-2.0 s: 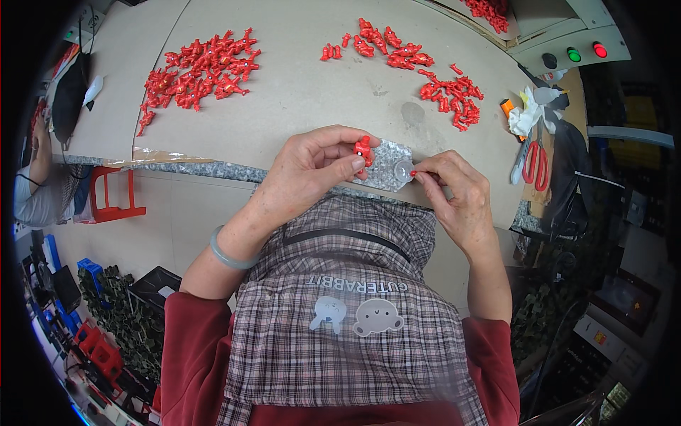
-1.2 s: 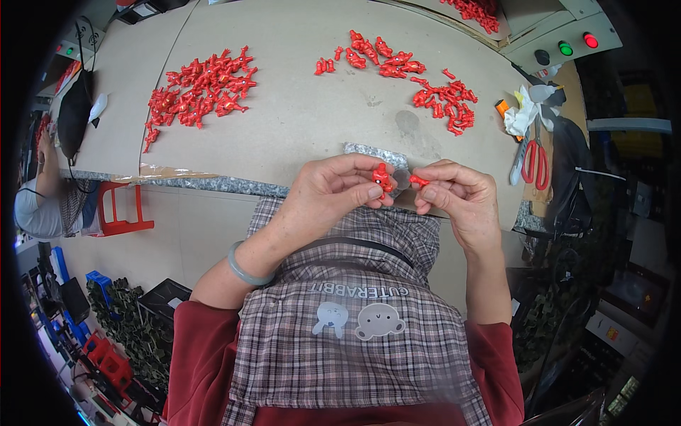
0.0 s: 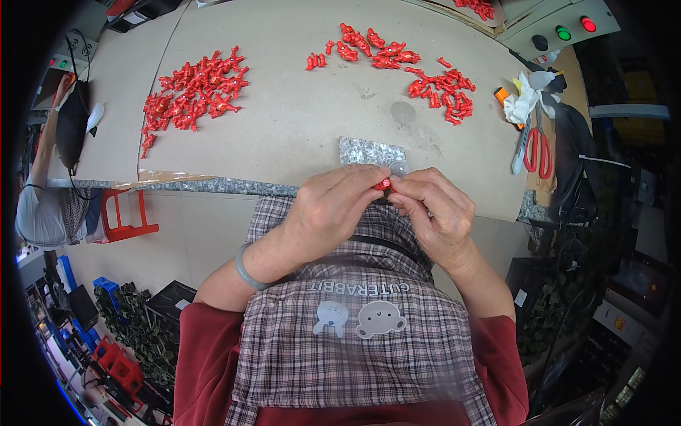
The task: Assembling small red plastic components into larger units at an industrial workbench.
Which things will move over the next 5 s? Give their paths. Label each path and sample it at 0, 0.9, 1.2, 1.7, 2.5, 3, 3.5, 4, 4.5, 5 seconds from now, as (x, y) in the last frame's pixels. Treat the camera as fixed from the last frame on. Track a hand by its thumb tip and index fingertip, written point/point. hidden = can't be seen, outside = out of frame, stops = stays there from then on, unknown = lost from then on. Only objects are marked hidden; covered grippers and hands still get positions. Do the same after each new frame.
red plastic toy body: (381, 184) (378, 193) (378, 200) (378, 200) (377, 199) (378, 209) (373, 203) (372, 197) (365, 179) (357, 177)
small red plastic toy leg: (390, 189) (388, 198) hidden hidden hidden hidden hidden hidden (379, 183) (369, 170)
left hand: (379, 187)/(386, 170) (371, 199)/(380, 178) (374, 203)/(383, 184) (373, 203)/(381, 185) (373, 203)/(381, 185) (369, 206)/(382, 190) (369, 206)/(376, 188) (369, 204)/(374, 185) (364, 192)/(366, 167) (362, 195)/(372, 156)
right hand: (391, 195)/(397, 183) (390, 202)/(394, 188) (398, 207)/(393, 195) (396, 208)/(391, 195) (396, 207)/(391, 194) (387, 218)/(390, 206) (384, 215)/(389, 202) (383, 207)/(386, 195) (422, 154)/(419, 141) (406, 72)/(397, 61)

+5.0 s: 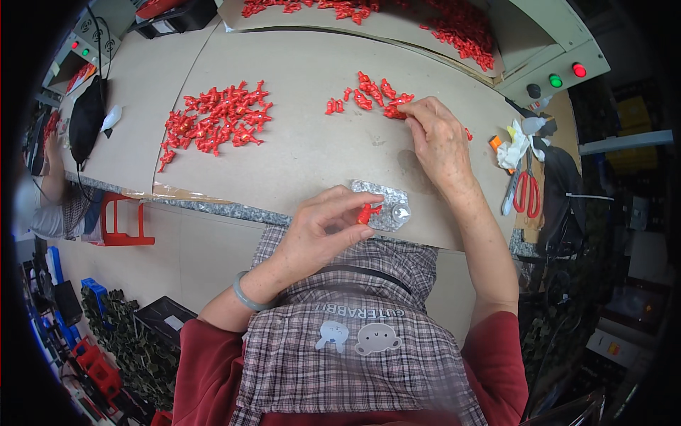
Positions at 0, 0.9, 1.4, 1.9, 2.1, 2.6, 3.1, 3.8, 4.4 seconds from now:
red plastic toy body: (365, 215) (352, 210) (340, 180) (365, 199) (371, 202) (368, 204) (374, 208) (378, 212) (385, 214)
small red plastic toy leg: hidden hidden (384, 156) (393, 203) (400, 210) (418, 207) (408, 214) (409, 216) (421, 210)
left hand: (369, 231)/(379, 198) (357, 228)/(359, 204) (358, 194)/(357, 173) (383, 204)/(383, 202) (387, 208)/(387, 205) (368, 200)/(384, 192) (375, 217)/(385, 204) (377, 222)/(390, 209) (382, 223)/(390, 202)
right hand: (412, 122)/(405, 111) (341, 108)/(336, 104) (397, 147)/(388, 146) (396, 209)/(397, 188) (395, 215)/(396, 198) (419, 211)/(418, 206) (417, 218)/(414, 211) (420, 222)/(416, 210) (424, 216)/(418, 203)

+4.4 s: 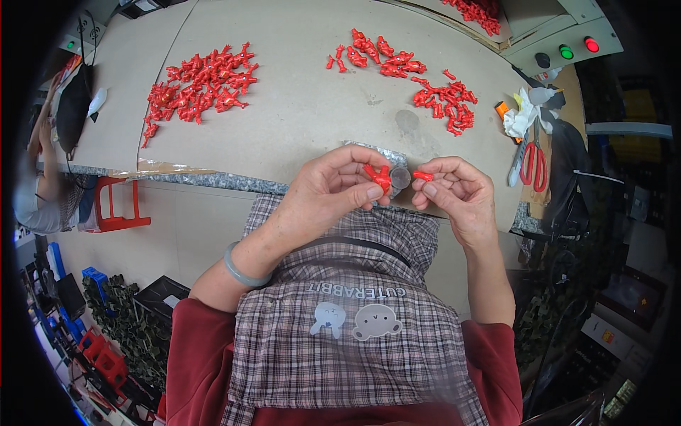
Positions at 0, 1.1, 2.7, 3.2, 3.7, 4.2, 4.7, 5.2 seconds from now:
red plastic toy body: (382, 179) (391, 194) (390, 199) (390, 197) (386, 187) (357, 169) (335, 135) (226, 110)
small red plastic toy leg: (422, 176) (402, 202) (399, 205) (397, 201) (395, 196) hidden hidden hidden
left hand: (379, 189)/(389, 166) (382, 202)/(392, 183) (385, 206)/(391, 188) (384, 205)/(391, 187) (380, 197)/(388, 178) (360, 187)/(376, 159) (337, 145)/(352, 120) (239, 99)/(229, 67)
right hand: (426, 182)/(420, 168) (399, 206)/(407, 196) (394, 210)/(404, 199) unknown

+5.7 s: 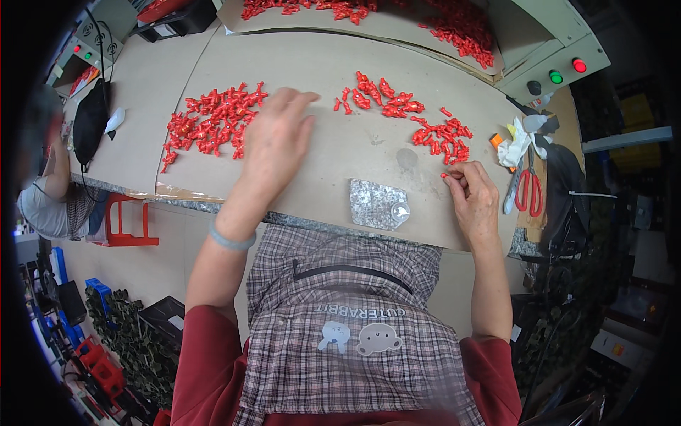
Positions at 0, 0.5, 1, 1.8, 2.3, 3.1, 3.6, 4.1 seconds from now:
small red plastic toy leg: (445, 175) (456, 179) (429, 200) (411, 211) stops
red plastic toy body: (361, 100) (360, 132) (359, 168) (372, 200) (374, 201) (384, 214) stops
left hand: (303, 113)/(310, 91) (358, 107)/(366, 97) (350, 172)/(360, 157) (369, 209)/(376, 187) (370, 210)/(378, 190) (379, 220)/(387, 203) (382, 226)/(388, 211) (380, 223)/(385, 206)
right hand: (448, 179)/(453, 174) (456, 184)/(457, 180) (433, 202)/(428, 192) (419, 213)/(416, 205) (418, 214)/(413, 206) (418, 217)/(413, 212) (416, 220)/(412, 212) (420, 216)/(417, 209)

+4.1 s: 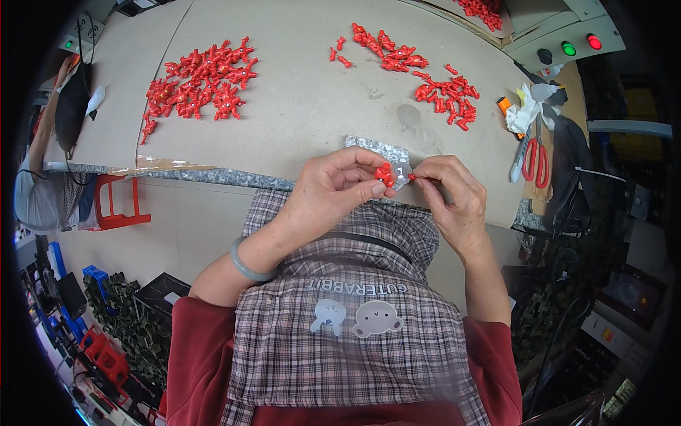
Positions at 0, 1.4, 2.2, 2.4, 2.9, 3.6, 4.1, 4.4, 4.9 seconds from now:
small red plastic toy leg: (412, 176) (404, 182) (401, 189) (400, 191) (398, 195) (393, 202) stops
red plastic toy body: (384, 175) (385, 178) (386, 185) (386, 189) (385, 186) (382, 194) stops
left hand: (380, 185)/(386, 167) (382, 188)/(388, 169) (380, 192)/(389, 173) (382, 196)/(389, 179) (379, 194)/(384, 177) (376, 199)/(383, 181) stops
right hand: (423, 179)/(420, 171) (414, 184)/(410, 175) (398, 192)/(406, 183) (395, 199)/(405, 186) (397, 198)/(402, 184) (390, 205)/(398, 194) stops

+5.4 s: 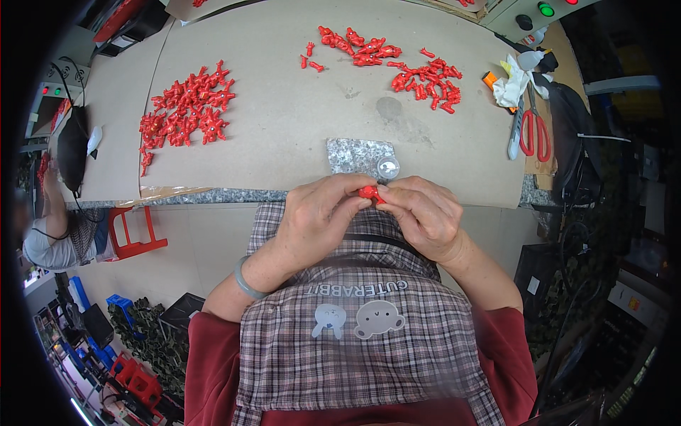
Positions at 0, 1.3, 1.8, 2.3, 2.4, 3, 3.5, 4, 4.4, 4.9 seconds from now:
small red plastic toy leg: (380, 199) (382, 177) (385, 179) (377, 181) (372, 175) hidden hidden hidden hidden hidden
red plastic toy body: (368, 192) (368, 185) (369, 184) (364, 178) (360, 173) (324, 165) (327, 162) (335, 168) (353, 171) (355, 174)
small red plastic toy leg: (316, 66) (316, 66) (316, 66) (316, 66) (316, 66) (338, 83) (358, 101) (411, 157) (404, 166) (393, 162)
left hand: (366, 197)/(371, 181) (357, 185)/(376, 173) (363, 189)/(374, 171) (362, 190)/(367, 170) (357, 187)/(358, 166) (333, 184)/(336, 146) (336, 180)/(339, 153) (350, 185)/(356, 165) (353, 178)/(365, 165) (357, 183)/(368, 167)

